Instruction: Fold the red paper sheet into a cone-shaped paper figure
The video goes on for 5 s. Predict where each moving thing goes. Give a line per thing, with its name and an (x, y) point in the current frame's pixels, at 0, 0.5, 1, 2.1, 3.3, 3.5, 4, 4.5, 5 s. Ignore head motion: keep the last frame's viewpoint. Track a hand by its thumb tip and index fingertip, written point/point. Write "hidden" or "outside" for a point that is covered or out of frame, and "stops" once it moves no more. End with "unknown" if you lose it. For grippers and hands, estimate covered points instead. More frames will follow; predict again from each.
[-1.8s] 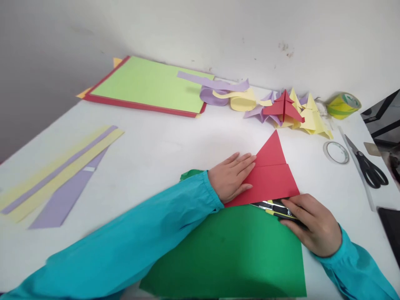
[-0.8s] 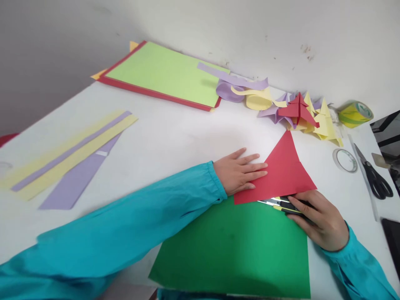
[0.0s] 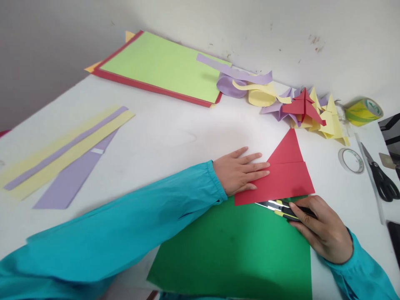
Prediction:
large red paper sheet: (288, 163) (286, 164) (286, 164) (285, 165) (290, 167) (298, 170) (310, 164) stops
red rectangular paper strip: (276, 182) (276, 183) (275, 183) (275, 184) (271, 186) (277, 186) (278, 188) (296, 191) (216, 131)
black and yellow utility knife: (289, 210) (289, 210) (285, 212) (279, 213) (313, 191) (345, 169) (343, 169) (354, 169) (356, 185)
left hand: (256, 187)/(269, 173) (257, 188)/(269, 173) (256, 188)/(269, 173) (257, 187)/(269, 173) (256, 188)/(268, 174) (256, 186)/(265, 165) (255, 192)/(248, 169) (252, 163)/(247, 161) (190, 118)/(181, 116)
right hand: (296, 221)/(287, 204) (293, 221)/(285, 204) (290, 222)/(281, 205) (285, 223)/(277, 206) (318, 203)/(324, 185) (345, 176)/(353, 170) (346, 178)/(353, 173) (338, 175)/(351, 168) (317, 177)/(319, 169)

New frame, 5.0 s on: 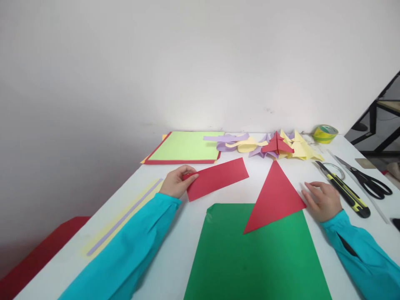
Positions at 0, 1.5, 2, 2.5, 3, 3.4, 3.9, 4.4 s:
large red paper sheet: (276, 200) (278, 192) (277, 196) (263, 192) (268, 217) (273, 211) (274, 209) (266, 200)
red rectangular paper strip: (217, 178) (223, 171) stops
left hand: (202, 174)/(196, 174) (273, 216)/(270, 202) (265, 209)/(270, 205) (252, 212)/(246, 201) (253, 209)/(244, 204) (242, 200)/(235, 207) (241, 207)/(230, 219) (244, 209)/(232, 229)
right hand: (306, 191)/(306, 184) (305, 191)/(300, 192) (297, 204)/(304, 209) (310, 200)/(300, 202) (307, 202)/(307, 201) (314, 186)/(316, 192) (308, 178)/(311, 182) (309, 162)/(310, 166)

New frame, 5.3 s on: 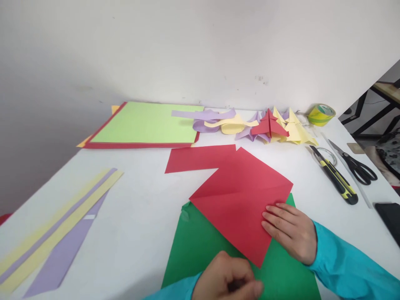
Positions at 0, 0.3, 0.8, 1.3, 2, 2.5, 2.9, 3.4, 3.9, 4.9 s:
left hand: (266, 282)/outside (243, 250)/(242, 238) (233, 220)/(243, 204) (245, 235)/(250, 214) (250, 231)/(253, 212) (250, 231)/(252, 210) (250, 232)/(253, 209) (253, 252)/(252, 211) (248, 257)/(257, 220) (238, 233)/(240, 226)
right hand: (273, 233)/(260, 226) (275, 235)/(269, 229) (268, 216)/(259, 208) (265, 217)/(258, 204) (254, 229)/(254, 202) (253, 228)/(254, 201) (253, 228)/(254, 201) (255, 223)/(254, 201) (256, 222)/(254, 201) (265, 227)/(263, 222)

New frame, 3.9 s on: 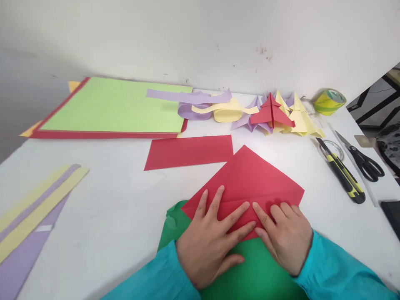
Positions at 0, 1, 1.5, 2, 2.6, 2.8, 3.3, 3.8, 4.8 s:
left hand: (247, 264)/(257, 223) (235, 242)/(238, 233) (257, 279)/(256, 234) (255, 278)/(254, 228) stops
right hand: (256, 227)/(254, 202) (267, 234)/(265, 228) (266, 218)/(256, 207) (257, 223)/(252, 202) (253, 221)/(251, 199) (253, 222)/(251, 199) (253, 223)/(252, 199) (253, 223)/(252, 200) (258, 227)/(255, 201)

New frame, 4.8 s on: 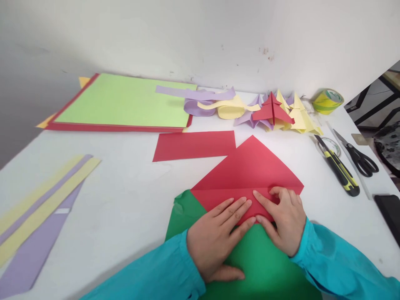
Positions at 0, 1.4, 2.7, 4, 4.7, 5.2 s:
left hand: (243, 284)/(255, 219) (243, 212)/(254, 210) (243, 215)/(247, 211) (241, 215)/(250, 210) (239, 211)/(250, 208) (241, 198)/(250, 195)
right hand: (259, 215)/(256, 191) (265, 244)/(251, 223) (234, 259)/(229, 224) (267, 224)/(265, 228) (289, 221)/(297, 227) (283, 207)/(286, 210)

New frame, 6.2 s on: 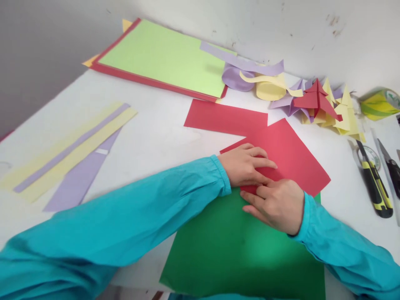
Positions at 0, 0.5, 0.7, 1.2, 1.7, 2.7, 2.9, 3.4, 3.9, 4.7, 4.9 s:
large red paper sheet: (281, 163) (282, 162) (281, 162) (280, 162) (280, 164) (281, 163) (280, 164) (275, 164) stops
left hand: (263, 186)/(269, 184) (264, 186)/(271, 185) (264, 186)/(270, 184) (263, 186)/(272, 185) (262, 184)/(272, 184) (261, 181)/(271, 184) (267, 186)/(275, 189) (274, 231)/(285, 207) (284, 240)/(297, 210) (288, 235)/(298, 213) (289, 238)/(294, 213)
right hand: (243, 209)/(241, 192) (252, 202)/(248, 193) (244, 201)/(242, 191) (270, 200)/(268, 200) (291, 202)/(294, 209) (294, 196)/(289, 192) (294, 188)/(277, 184) (282, 182)/(271, 169) (283, 182)/(272, 173) stops

